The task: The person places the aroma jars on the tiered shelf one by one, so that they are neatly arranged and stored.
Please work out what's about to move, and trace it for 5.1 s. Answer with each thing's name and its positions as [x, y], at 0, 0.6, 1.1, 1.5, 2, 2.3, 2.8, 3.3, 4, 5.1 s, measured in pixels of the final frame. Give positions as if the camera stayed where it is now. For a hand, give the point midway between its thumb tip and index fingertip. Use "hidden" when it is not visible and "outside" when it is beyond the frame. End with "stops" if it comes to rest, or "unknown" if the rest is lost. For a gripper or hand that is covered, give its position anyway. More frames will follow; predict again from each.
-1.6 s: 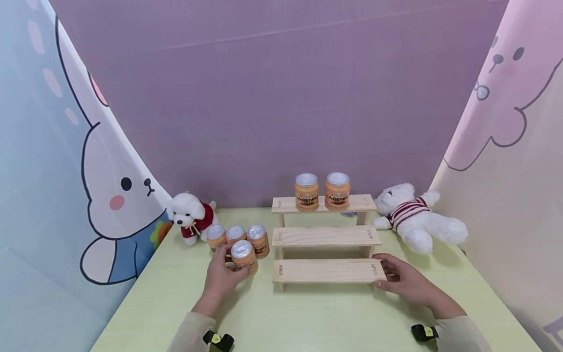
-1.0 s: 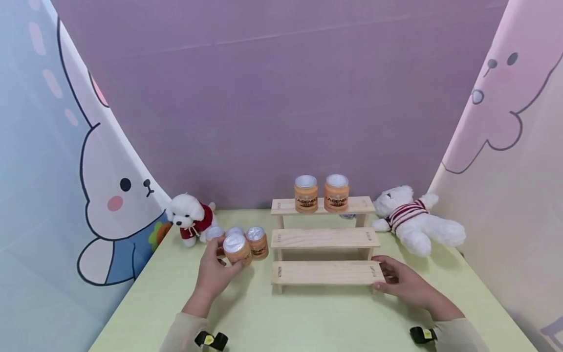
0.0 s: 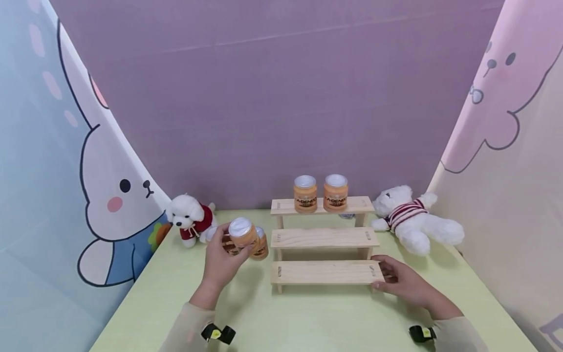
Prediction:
orange aroma jar with silver lid: [244, 236] [261, 227] [276, 227] [287, 225] [305, 226] [314, 226] [324, 227] [331, 226] [339, 225] [341, 225]
left hand: [242, 236] [260, 228] [273, 226] [285, 224] [304, 224] [313, 224] [324, 225] [328, 225] [336, 227] [338, 227]

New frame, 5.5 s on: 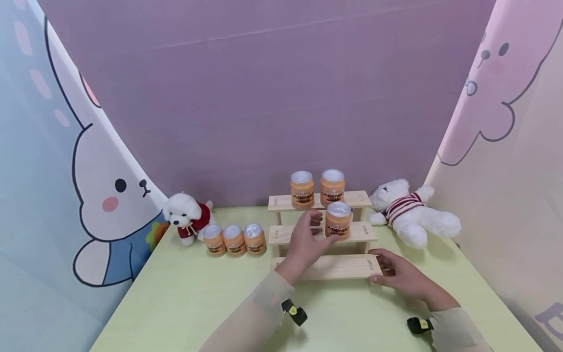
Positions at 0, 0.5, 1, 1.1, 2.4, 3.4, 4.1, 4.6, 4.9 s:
left hand: [330, 226] [314, 229] [292, 230] [288, 230] [219, 233] [210, 237] stops

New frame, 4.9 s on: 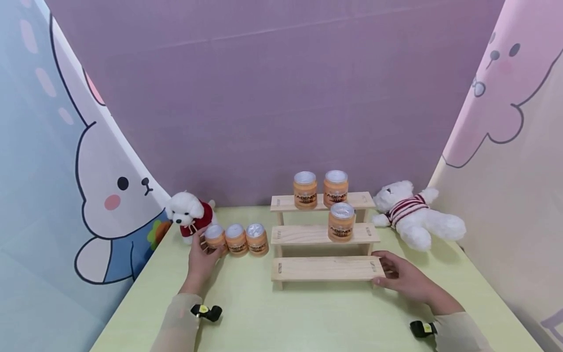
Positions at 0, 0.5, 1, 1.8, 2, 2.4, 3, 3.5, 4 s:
orange aroma jar with silver lid: [216, 239] [211, 237] [207, 233] [212, 227] [216, 225] [224, 222] [246, 219] [262, 222] [277, 224]
left hand: [212, 237] [207, 235] [204, 232] [210, 226] [213, 224] [221, 221] [242, 217] [259, 220] [275, 221]

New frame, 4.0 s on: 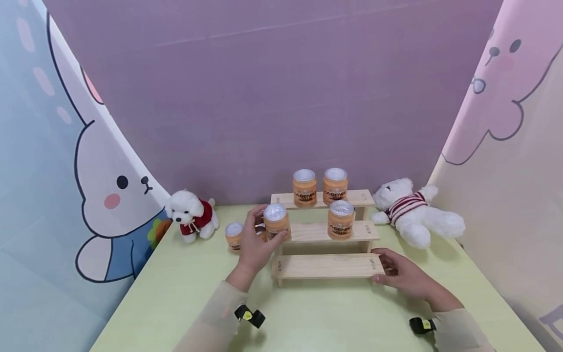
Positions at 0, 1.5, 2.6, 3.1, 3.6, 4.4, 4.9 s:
orange aroma jar with silver lid: [277, 222] [298, 221] [306, 221] stops
left hand: [275, 220] [294, 223] [301, 222] [301, 222] [294, 225] [244, 226] [223, 229]

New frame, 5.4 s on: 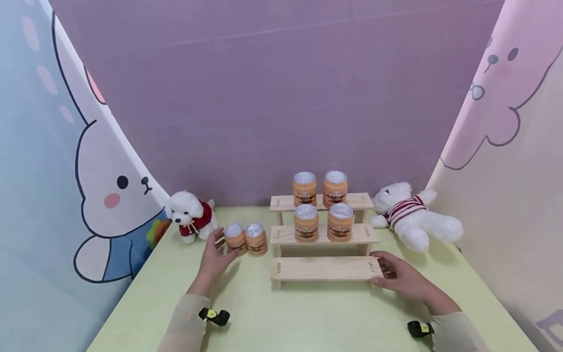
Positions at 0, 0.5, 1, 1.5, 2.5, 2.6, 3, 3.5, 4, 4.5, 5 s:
orange aroma jar with silver lid: [235, 239] [235, 239] [235, 239] [234, 239] [230, 237] [230, 237] [229, 237] [225, 235] [226, 231] [239, 230] [261, 238]
left hand: [228, 240] [231, 238] [233, 238] [233, 238] [228, 237] [228, 237] [227, 236] [224, 233] [224, 230] [237, 229] [262, 237]

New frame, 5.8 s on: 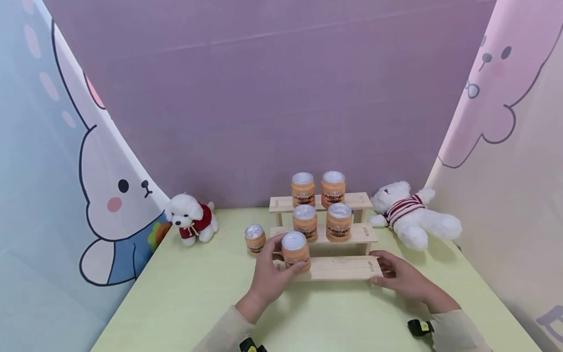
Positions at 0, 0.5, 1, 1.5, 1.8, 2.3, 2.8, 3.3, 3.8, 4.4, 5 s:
orange aroma jar with silver lid: [296, 251] [309, 255] [321, 257] [325, 258] [325, 258] [333, 259] [339, 259] [343, 258] stops
left hand: [296, 250] [310, 254] [322, 256] [325, 257] [323, 258] [329, 259] [335, 261] stops

